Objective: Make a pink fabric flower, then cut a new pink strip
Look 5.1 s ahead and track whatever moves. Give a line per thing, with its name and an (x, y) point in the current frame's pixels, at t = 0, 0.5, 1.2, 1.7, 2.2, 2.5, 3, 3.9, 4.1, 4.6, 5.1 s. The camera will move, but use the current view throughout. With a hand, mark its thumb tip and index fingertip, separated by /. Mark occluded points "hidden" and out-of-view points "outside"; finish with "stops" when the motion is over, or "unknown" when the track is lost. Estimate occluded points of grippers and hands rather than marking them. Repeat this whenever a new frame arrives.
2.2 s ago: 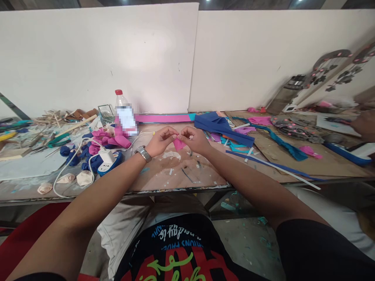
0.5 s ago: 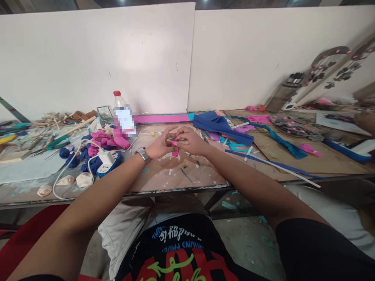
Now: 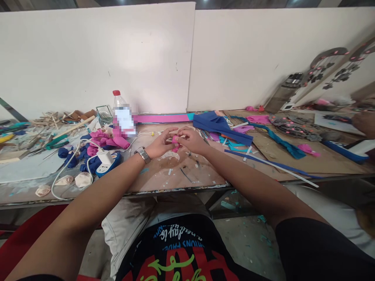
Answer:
pink fabric flower: (176, 142) (181, 131) (180, 131) (178, 131) (179, 132) (177, 131) (179, 128) (180, 126) (180, 126) (179, 127) (176, 128)
left hand: (179, 146)/(179, 129) (175, 139)/(172, 134) (175, 137)/(179, 134) (172, 133)/(173, 134) (173, 135)/(175, 135) (171, 133)/(173, 135) (174, 130)/(171, 139) (174, 130)/(172, 135) (175, 130)/(171, 135) (173, 129)/(169, 137) (170, 127)/(163, 135)
right hand: (175, 137)/(177, 141) (183, 123)/(184, 130) (182, 125)/(183, 133) (180, 126)/(183, 134) (180, 126)/(182, 134) (180, 127)/(181, 134) (184, 125)/(182, 127) (185, 124)/(183, 125) (185, 123)/(184, 124) (185, 125)/(183, 124) (180, 129)/(181, 127)

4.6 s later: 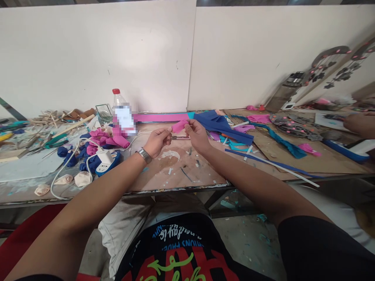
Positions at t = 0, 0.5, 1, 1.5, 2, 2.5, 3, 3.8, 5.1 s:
left hand: (174, 128)/(170, 136) (171, 126)/(163, 134) (168, 123)/(163, 128) (169, 126)/(162, 132) (171, 127)/(163, 132) (170, 125)/(168, 128) (173, 133)/(174, 130) (170, 133)/(170, 131) (167, 134)/(168, 133)
right hand: (185, 124)/(184, 123) (181, 128)/(181, 126) (181, 128)/(182, 125) (180, 130)/(181, 127) (182, 128)/(182, 125) (184, 124)/(185, 122) (185, 123)/(184, 129) (180, 128)/(179, 134) (183, 124)/(182, 133)

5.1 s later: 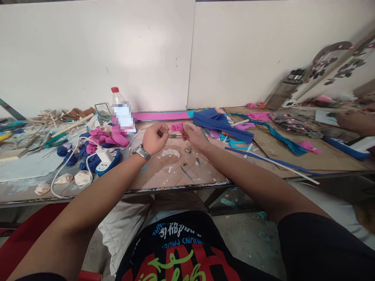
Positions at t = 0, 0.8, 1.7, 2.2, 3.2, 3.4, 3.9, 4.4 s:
right hand: (183, 122)/(182, 131) (180, 124)/(182, 133) (177, 127)/(183, 135) stops

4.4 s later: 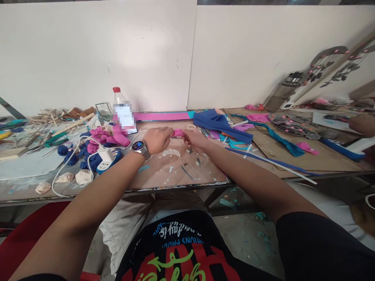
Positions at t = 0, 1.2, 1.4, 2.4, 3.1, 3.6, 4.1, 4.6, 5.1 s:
pink fabric flower: (179, 133) (179, 131) (178, 131) (176, 139) (177, 143) (176, 137) (177, 135) (174, 132) (175, 132)
left hand: (168, 137)/(171, 136) (168, 138)/(172, 137) (169, 136)/(172, 130) (182, 145)/(178, 147) (183, 148)/(179, 152) (182, 143)/(177, 147) (181, 141)/(179, 146) (179, 137)/(178, 140) (180, 141)/(177, 141)
right hand: (179, 128)/(183, 135) (180, 126)/(184, 133) (181, 126)/(185, 132) (177, 138)/(180, 138) (176, 142)/(176, 139) (176, 139)/(181, 141) (175, 139)/(179, 141) (180, 137)/(174, 137) (177, 139)/(176, 139)

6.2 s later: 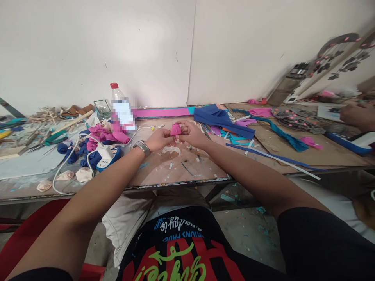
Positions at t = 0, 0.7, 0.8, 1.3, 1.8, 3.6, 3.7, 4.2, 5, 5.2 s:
pink fabric flower: (176, 130) (179, 130) (179, 132) (177, 136) (180, 136) (177, 139) (177, 139) (176, 139) (173, 135) (172, 135)
right hand: (176, 138)/(176, 126) (178, 137)/(176, 125) (178, 138)/(175, 127) (175, 137)/(175, 134) (176, 133)/(179, 133) (177, 133)/(176, 131) (176, 133)/(177, 132) stops

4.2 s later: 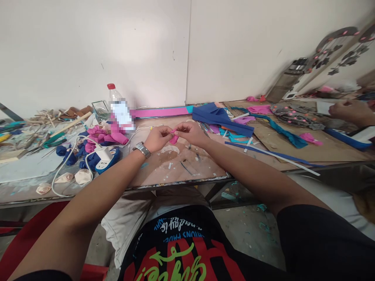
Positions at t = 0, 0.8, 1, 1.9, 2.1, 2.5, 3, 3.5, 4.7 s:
pink fabric flower: (174, 139) (171, 135) (170, 134) (172, 138) (172, 137) (170, 135) (169, 135) (171, 136) (169, 128)
left hand: (177, 133)/(174, 137) (177, 136)/(174, 139) (180, 138)/(176, 139) (175, 135)/(175, 135) (175, 134)/(176, 135) (172, 129)/(175, 134) (173, 129)/(173, 133) (176, 132)/(175, 136) (178, 134)/(174, 124)

